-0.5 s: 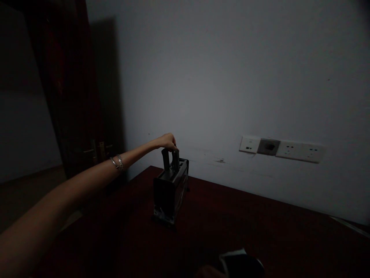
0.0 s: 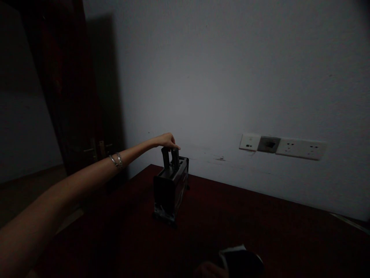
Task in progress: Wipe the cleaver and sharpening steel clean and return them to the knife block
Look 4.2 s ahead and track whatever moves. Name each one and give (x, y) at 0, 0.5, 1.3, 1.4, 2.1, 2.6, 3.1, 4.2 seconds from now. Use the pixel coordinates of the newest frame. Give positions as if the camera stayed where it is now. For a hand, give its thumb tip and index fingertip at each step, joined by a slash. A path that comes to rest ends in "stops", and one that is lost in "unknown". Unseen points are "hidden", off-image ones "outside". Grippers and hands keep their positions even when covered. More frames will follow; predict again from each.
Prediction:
black cloth with white edge: (240, 261) (240, 261) (248, 275) (249, 275) (256, 273) (253, 252) (307, 254) (325, 261)
left hand: (179, 149)/(174, 150) (181, 140)/(175, 146) (252, 239)/(250, 234) (256, 252)/(251, 246) outside/(247, 268) (258, 254)/(259, 251) (313, 260)/(302, 243) (312, 247)/(304, 239)

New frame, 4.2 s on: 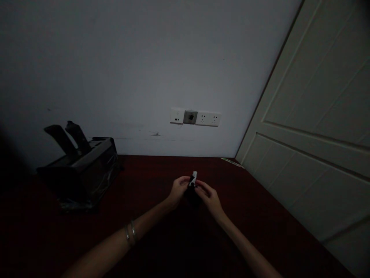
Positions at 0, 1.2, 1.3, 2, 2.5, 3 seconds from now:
black cloth with white edge: (193, 189) (216, 192) (222, 197) (264, 249) (255, 247) (259, 253)
left hand: (193, 183)/(193, 180) (198, 183)/(195, 183) (202, 188)/(198, 184) (254, 253)/(254, 245) outside/(267, 275) (179, 241)/(196, 221)
right hand: (196, 188)/(194, 181) (230, 188)/(229, 187) (236, 189)/(234, 191) (267, 230)/(259, 220) (259, 245)/(253, 222) (210, 194)/(208, 178)

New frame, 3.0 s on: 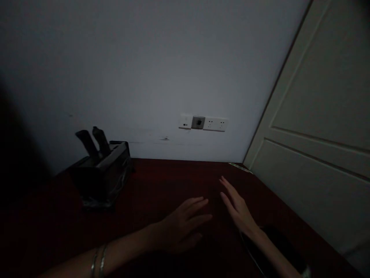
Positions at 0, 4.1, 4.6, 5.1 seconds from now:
sharpening steel with black handle: (98, 137) (248, 150) stops
black knife block: (102, 175) (247, 185) stops
steel cleaver with black handle: (89, 145) (258, 158) stops
left hand: (197, 237)/(213, 219) (215, 160)/(218, 160) (160, 170)/(163, 168) (143, 181)/(144, 176)
right hand: (222, 196)/(220, 181) (264, 167)/(262, 166) (223, 162)/(218, 159) (185, 183)/(185, 178)

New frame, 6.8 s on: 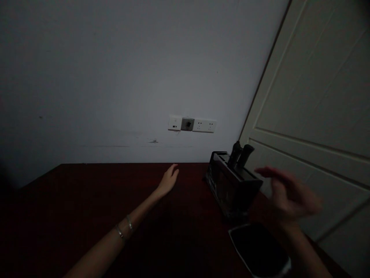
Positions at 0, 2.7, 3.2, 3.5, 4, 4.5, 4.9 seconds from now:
sharpening steel with black handle: (235, 151) (77, 149) (71, 149) (76, 148) stops
black knife block: (233, 188) (75, 194) (70, 194) (75, 193) (80, 192) stops
steel cleaver with black handle: (244, 158) (62, 157) (57, 158) (62, 158) stops
left hand: (177, 170)/(178, 165) (63, 165)/(75, 168) (63, 167)/(70, 166) (66, 163)/(75, 168) outside (215, 230)/(224, 231) (251, 273)/(248, 268)

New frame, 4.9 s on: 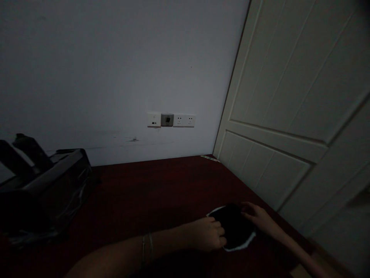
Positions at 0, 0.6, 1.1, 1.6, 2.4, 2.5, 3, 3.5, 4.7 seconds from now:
black cloth with white edge: (232, 227) (170, 216) outside outside outside stops
steel cleaver with black handle: (14, 161) (14, 161) (14, 161) (14, 161) (14, 161) (14, 161) (10, 165) (6, 165) outside
left hand: (222, 246)/(219, 243) (147, 230)/(152, 229) outside outside outside/(2, 156) outside/(9, 158) (3, 169)/(13, 160) (0, 168)/(12, 160) outside
right hand: (243, 212)/(238, 204) (183, 206)/(183, 195) (54, 272)/(74, 241) outside/(47, 260) (104, 234)/(110, 232) (108, 234)/(113, 232) (111, 232)/(116, 230) stops

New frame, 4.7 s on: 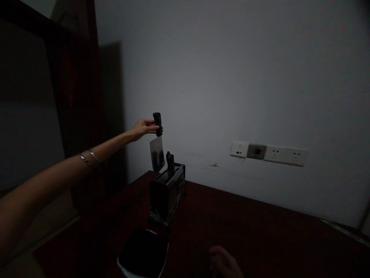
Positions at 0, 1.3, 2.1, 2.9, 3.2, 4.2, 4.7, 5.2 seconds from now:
black cloth with white edge: (143, 253) (143, 253) (143, 253) (143, 253) (143, 253) (203, 200) (223, 182) (261, 228)
steel cleaver with black handle: (157, 145) (249, 192) (259, 225) (251, 224) (256, 227) (255, 238) (250, 240) (258, 245)
left hand: (159, 128)/(162, 125) (257, 196)/(255, 182) (260, 243)/(279, 239) (242, 275)/(268, 274) (184, 252)/(203, 253) unknown
right hand: (212, 254)/(210, 253) (275, 216)/(256, 223) (259, 211)/(254, 222) (254, 222)/(245, 232) (265, 234)/(263, 240) (271, 255)/(266, 259) (268, 259)/(259, 263) (273, 256)/(264, 262)

